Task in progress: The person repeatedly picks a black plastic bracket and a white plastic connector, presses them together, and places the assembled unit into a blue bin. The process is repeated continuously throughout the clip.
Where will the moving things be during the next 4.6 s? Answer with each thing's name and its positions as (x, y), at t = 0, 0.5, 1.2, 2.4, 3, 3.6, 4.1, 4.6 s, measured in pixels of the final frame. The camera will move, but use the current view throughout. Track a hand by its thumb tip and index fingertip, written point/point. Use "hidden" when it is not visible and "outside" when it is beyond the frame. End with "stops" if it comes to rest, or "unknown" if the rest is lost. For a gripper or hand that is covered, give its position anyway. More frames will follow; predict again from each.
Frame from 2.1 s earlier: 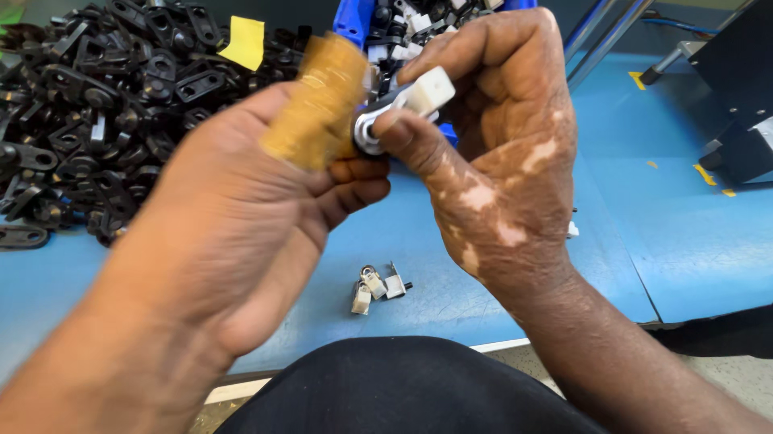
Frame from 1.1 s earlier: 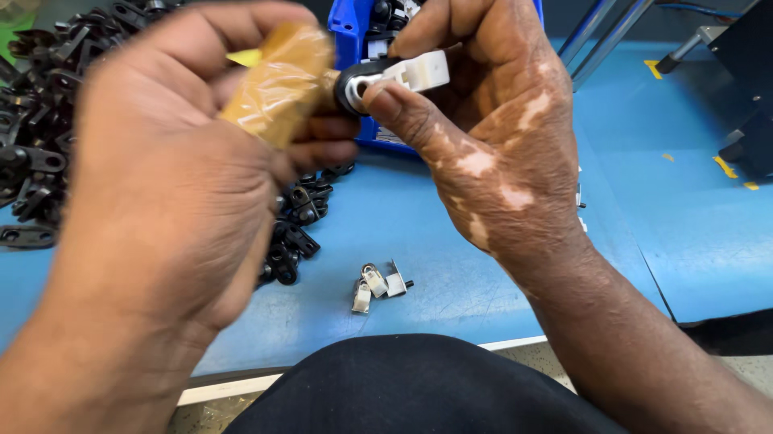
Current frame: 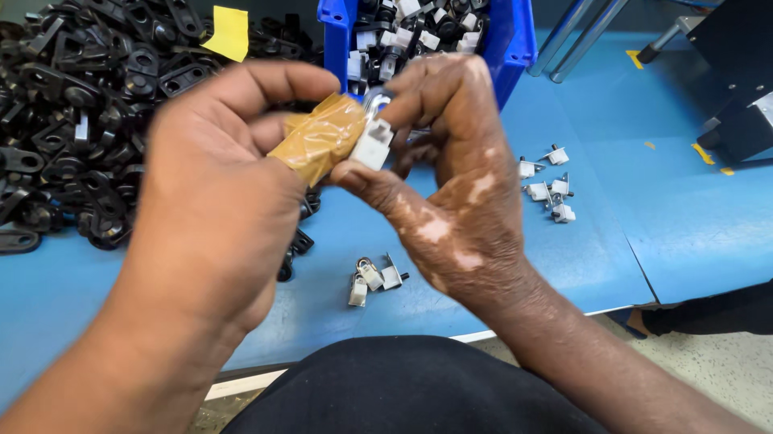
white plastic connector with metal tab: (373, 140) (384, 241) (500, 220) stops
white plastic connector with metal tab: (371, 275) (371, 275) (372, 249) (378, 148) (380, 113) (410, 99) (414, 89) (376, 95)
black plastic bracket: hidden hidden (324, 167) (352, 181) (361, 145) (374, 156) (383, 130) (356, 121)
left hand: (348, 119)/(344, 60) (260, 111)/(285, 129) (319, 139)/(329, 145) (331, 148)/(360, 164) (326, 113)/(343, 112) (347, 136)/(369, 98) (363, 151)/(368, 74) (326, 111)/(322, 90)
right hand: (339, 170)/(397, 113) (365, 243)/(380, 188) (362, 268)/(370, 252) (385, 163)/(373, 131) (367, 157)/(384, 101) (387, 143)/(427, 102) (393, 133)/(434, 80) (380, 105)/(402, 88)

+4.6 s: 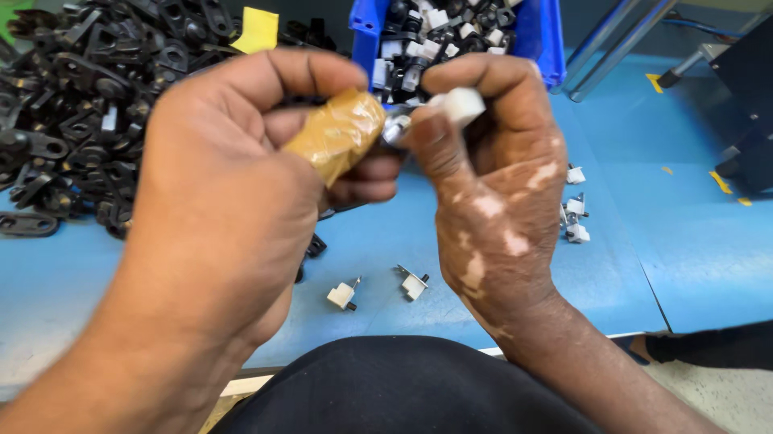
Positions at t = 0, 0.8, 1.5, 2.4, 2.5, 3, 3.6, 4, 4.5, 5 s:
white plastic connector with metal tab: (449, 111) (377, 132) (390, 158) hidden hidden hidden hidden hidden hidden hidden
white plastic connector with metal tab: (342, 294) (342, 294) (342, 294) (349, 282) (350, 281) (403, 163) (400, 151) (392, 113) (408, 124) (436, 107)
black plastic bracket: (394, 128) (361, 97) (387, 123) hidden hidden hidden hidden hidden hidden hidden
black plastic bracket: hidden hidden hidden hidden hidden (361, 195) (347, 145) (366, 137) (363, 170) (381, 132)
left hand: (364, 117)/(360, 95) (346, 67)/(358, 31) (346, 139)/(335, 74) (357, 186)/(338, 181) (342, 184)/(339, 146) (343, 158)/(366, 184) (337, 155)/(354, 166) (390, 139)/(376, 90) (375, 109)/(366, 90) (341, 148)/(337, 112)
right hand: (425, 114)/(443, 98) (361, 178)/(411, 126) (343, 214)/(420, 156) (349, 302)/(329, 281) (339, 256)/(337, 268) (383, 185)/(401, 152) (398, 167)/(391, 133) (394, 141)/(399, 122) (391, 160)/(425, 118) (405, 142)/(452, 113)

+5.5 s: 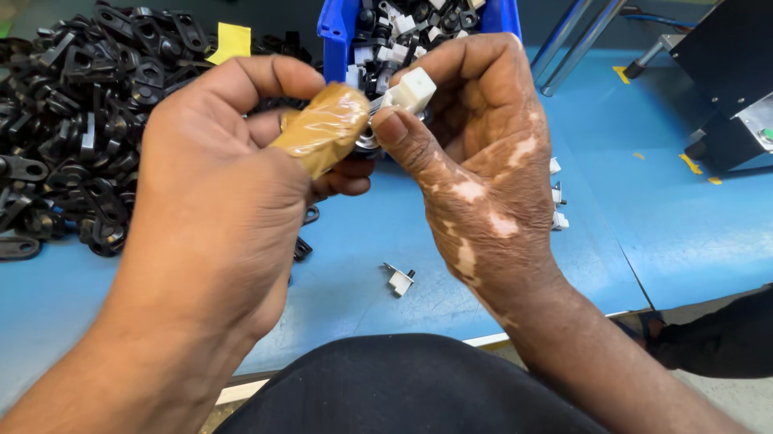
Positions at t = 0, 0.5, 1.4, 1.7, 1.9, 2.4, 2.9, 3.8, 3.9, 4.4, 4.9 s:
white plastic connector with metal tab: (408, 93) (448, 108) (358, 117) (283, 140) (159, 141) hidden hidden hidden hidden hidden hidden
white plastic connector with metal tab: (400, 282) (400, 282) (400, 282) (400, 282) (400, 282) (400, 282) (400, 282) (405, 144) (397, 139) (358, 136) (349, 107)
black plastic bracket: (368, 135) (363, 120) (353, 91) (281, 117) (188, 113) hidden hidden hidden hidden hidden hidden
black plastic bracket: hidden hidden hidden hidden hidden hidden hidden (380, 172) (361, 158) (323, 140) (332, 140)
left hand: (346, 121)/(333, 94) (348, 143)/(325, 88) (320, 113)/(326, 62) (242, 114)/(235, 56) (218, 176)/(218, 103) (289, 245)/(297, 231) (356, 249)/(353, 232) (348, 149)/(373, 149) (336, 153)/(361, 164) (303, 152)/(330, 161) (307, 116)/(307, 95)
right hand: (380, 117)/(420, 87) (417, 107)/(416, 98) (311, 171)/(383, 110) (270, 200)/(337, 140) (150, 187)/(231, 120) (365, 257)/(362, 221) (401, 285)/(375, 249) (408, 150)/(410, 122) (400, 153)/(402, 122) (370, 149)/(357, 117) (344, 132)/(356, 87)

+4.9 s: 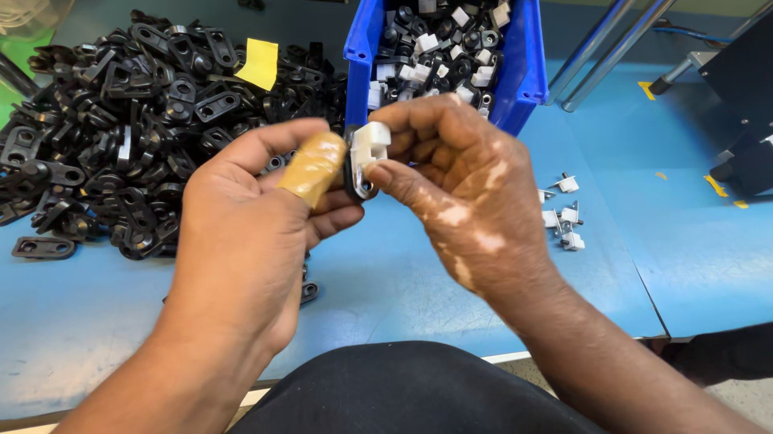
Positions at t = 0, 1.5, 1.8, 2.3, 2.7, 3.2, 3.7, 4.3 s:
white plastic connector with metal tab: (371, 145) (455, 112) (413, 134) (438, 142) (434, 139) hidden hidden hidden
black plastic bracket: (353, 175) (399, 93) (401, 100) (442, 111) (420, 135) hidden hidden hidden
bunch of white plastic connectors: (563, 215) (563, 215) (563, 215) (563, 215) (519, 208) (499, 204) (430, 239) (428, 257)
left hand: (330, 151)/(331, 128) (384, 94)/(368, 35) (391, 74)/(382, 40) (405, 140)/(400, 100) (376, 193)/(373, 191) (319, 271)/(338, 253) (356, 186)/(339, 145) (347, 219)/(357, 193)
right hand: (365, 171)/(378, 127) (411, 98)/(426, 74) (399, 157)/(429, 116) (408, 174)/(464, 124) (443, 176)/(451, 132) (503, 187)/(508, 171) (415, 227)/(422, 196) (382, 227)/(384, 200)

